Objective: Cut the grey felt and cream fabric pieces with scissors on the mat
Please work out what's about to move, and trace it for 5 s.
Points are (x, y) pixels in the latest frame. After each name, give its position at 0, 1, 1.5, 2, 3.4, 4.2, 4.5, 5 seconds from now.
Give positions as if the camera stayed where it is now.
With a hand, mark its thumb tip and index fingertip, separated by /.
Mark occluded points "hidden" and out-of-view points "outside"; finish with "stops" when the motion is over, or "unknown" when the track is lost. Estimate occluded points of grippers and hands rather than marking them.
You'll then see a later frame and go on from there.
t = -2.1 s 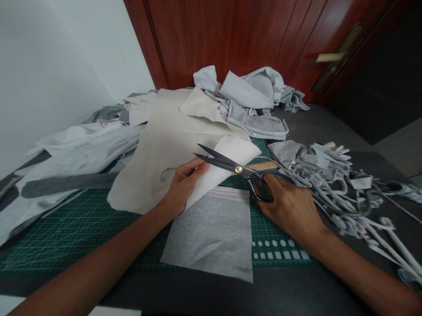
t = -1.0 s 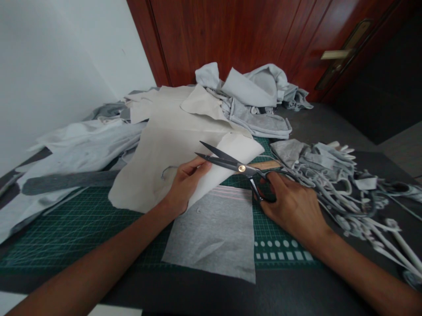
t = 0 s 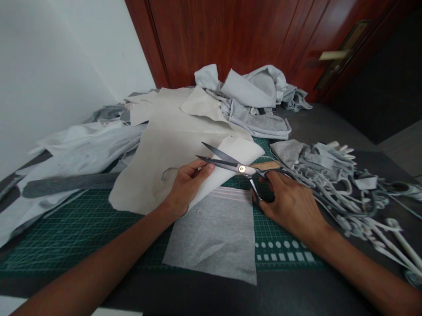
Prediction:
black tailor's scissors: (242, 169) (238, 170) (236, 171) (235, 170) (235, 173) (234, 174) (233, 173) (240, 167)
left hand: (217, 166)/(216, 167) (198, 152)/(199, 147) (197, 151)/(199, 147) (197, 152)/(197, 147) (197, 152)/(199, 147) (199, 155)/(202, 152) (200, 156)/(204, 154) (209, 162)/(208, 156)
right hand: (264, 192)/(264, 186) (252, 199)/(256, 194) (253, 197)/(253, 194) (254, 195)/(254, 193) (254, 201)/(255, 198) (252, 203)/(254, 200) (253, 202)/(253, 199) (259, 196)/(256, 187)

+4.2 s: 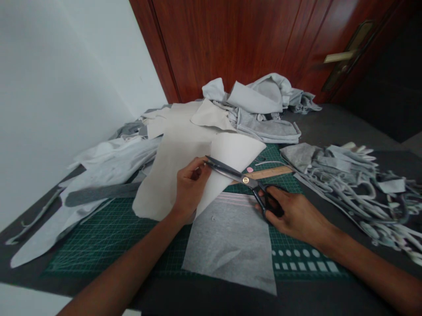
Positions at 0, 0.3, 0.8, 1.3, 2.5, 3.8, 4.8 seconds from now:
black tailor's scissors: (246, 180) (245, 179) (251, 173) (247, 178) (245, 179) (241, 181) (242, 180)
left hand: (212, 163)/(215, 160) (213, 164)/(216, 162) (221, 170)/(220, 164) (225, 172)/(223, 166) (228, 177)/(222, 170) (223, 175)/(221, 171) (222, 176)/(220, 174)
right hand: (266, 208)/(267, 205) (267, 207)/(267, 204) (272, 201)/(269, 193) (270, 206)/(270, 199) (267, 204)/(266, 197) (264, 209)/(264, 203) (263, 209)/(264, 204)

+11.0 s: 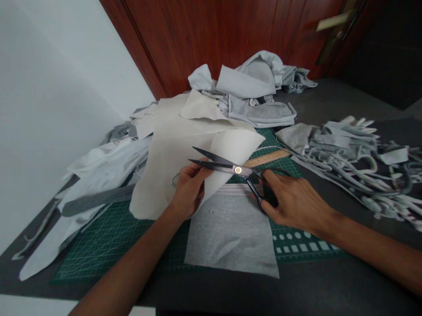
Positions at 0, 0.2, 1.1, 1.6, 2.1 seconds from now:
black tailor's scissors: (238, 170) (239, 169) (245, 157) (247, 160) (241, 167)
right hand: (265, 196)/(264, 189) (265, 195)/(265, 189) (267, 186)/(266, 181) (268, 190)/(265, 182) (267, 192)/(264, 185)

